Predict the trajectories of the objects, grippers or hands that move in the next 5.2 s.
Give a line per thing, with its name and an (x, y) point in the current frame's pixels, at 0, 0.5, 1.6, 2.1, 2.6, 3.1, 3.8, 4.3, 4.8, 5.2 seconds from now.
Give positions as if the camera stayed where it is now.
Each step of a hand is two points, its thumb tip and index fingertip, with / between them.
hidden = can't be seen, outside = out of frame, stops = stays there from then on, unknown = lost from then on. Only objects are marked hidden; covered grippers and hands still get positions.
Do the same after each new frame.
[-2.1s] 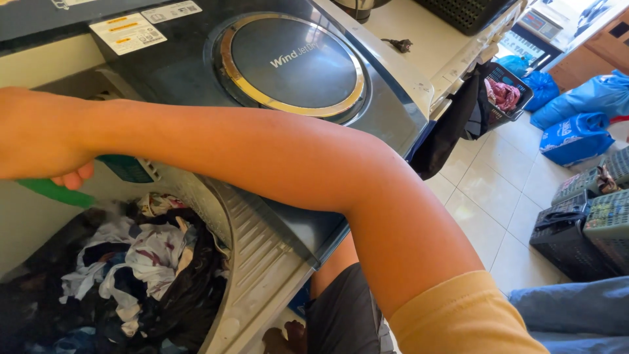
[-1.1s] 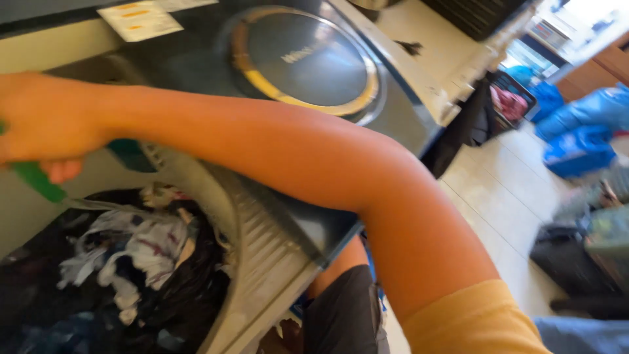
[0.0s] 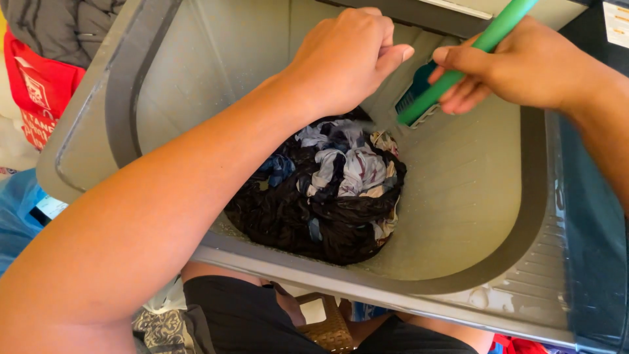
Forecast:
green water hose: (470, 59) (465, 55) (463, 54) (464, 57) (463, 70) (461, 68) stops
left hand: (407, 48)/(374, 62) (380, 65)/(394, 47) (375, 78)/(405, 42) (393, 50)/(397, 28) (399, 65)/(392, 44) (396, 67)/(387, 55) (396, 68)/(385, 59) (397, 68)/(385, 61) (396, 69)/(384, 65) (396, 69)/(383, 66)
right hand: (438, 57)/(436, 84) (436, 54)/(429, 74) (445, 49)/(433, 59) (444, 48)/(438, 65) (438, 74)/(456, 100) (450, 107)/(472, 89) (448, 111)/(476, 99) (448, 109)/(473, 92) (445, 56)/(473, 52) (458, 40)/(484, 54)

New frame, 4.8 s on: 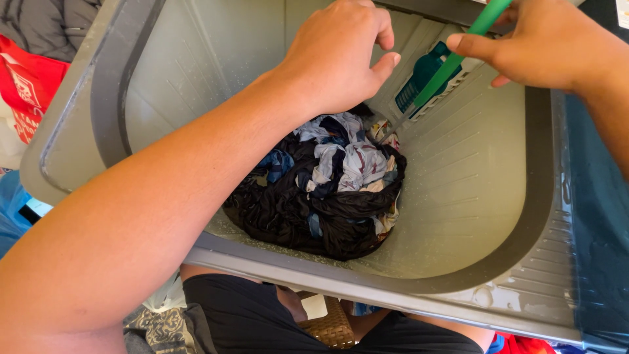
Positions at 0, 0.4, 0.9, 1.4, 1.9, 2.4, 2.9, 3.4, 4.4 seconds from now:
left hand: (394, 56)/(381, 53) (394, 56)/(381, 54) (393, 56)/(383, 47) (392, 55)/(382, 47) (393, 57)/(383, 47) (394, 68)/(383, 57) (362, 138)/(344, 101) (362, 137)/(347, 99) (360, 137)/(343, 102)
right hand: (446, 42)/(474, 37) (458, 25)/(486, 40) (460, 28)/(494, 45) (458, 30)/(492, 41) (453, 40)/(485, 47) (438, 63)/(474, 83) (438, 96)/(459, 64) (437, 96)/(457, 57) (446, 46)/(472, 56)

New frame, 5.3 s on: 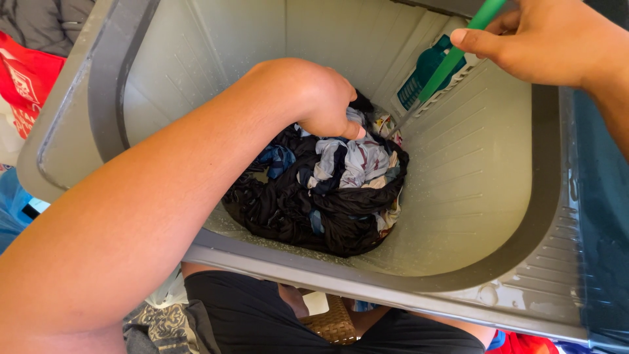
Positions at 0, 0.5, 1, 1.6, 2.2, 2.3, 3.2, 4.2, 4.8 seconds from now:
green water hose: (459, 51) (459, 51) (458, 52) (458, 52) (456, 52) (456, 52) (455, 51) (471, 61) (469, 63)
right hand: (455, 36)/(495, 68) (454, 38)/(497, 63) (454, 40)/(497, 69) (453, 46)/(480, 54) (451, 49)/(472, 52) (451, 49)/(474, 52) (454, 39)/(472, 50) (466, 12)/(479, 48) (466, 8)/(476, 51)

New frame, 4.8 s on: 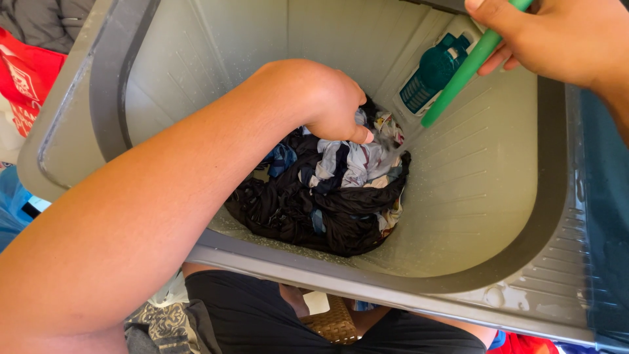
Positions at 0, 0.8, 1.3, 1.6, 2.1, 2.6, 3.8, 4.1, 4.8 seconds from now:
green water hose: (474, 62) (461, 54) (461, 54) (461, 54) (462, 52) (461, 51) (460, 56) stops
right hand: (472, 6)/(481, 50) (451, 81)/(516, 101) (454, 83)/(504, 102) (453, 76)/(492, 56) (449, 67)/(499, 83) (458, 44)/(504, 58) (459, 32)/(476, 50) (458, 32)/(470, 47) (461, 31)/(476, 36)

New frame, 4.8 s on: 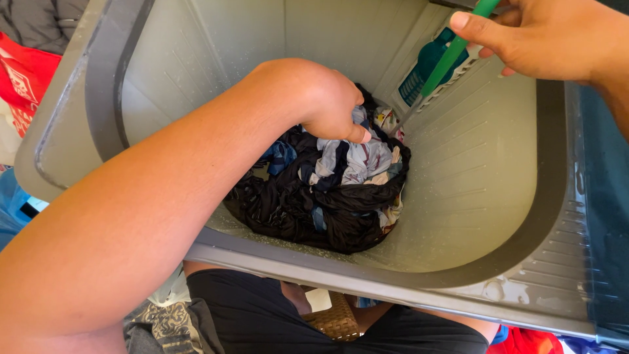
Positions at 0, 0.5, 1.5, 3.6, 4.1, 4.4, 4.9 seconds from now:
green water hose: (455, 49) (457, 48) (471, 24) hidden (441, 72) (446, 64) outside
left hand: (370, 137)/(355, 100) (370, 137)/(355, 102) (373, 139)/(363, 96) (351, 97)/(306, 80) (352, 97)/(312, 82) (356, 96)/(316, 80) (378, 95)/(347, 70)
right hand: (455, 23)/(471, 29) (456, 25)/(476, 42) (452, 21)/(465, 30) unknown

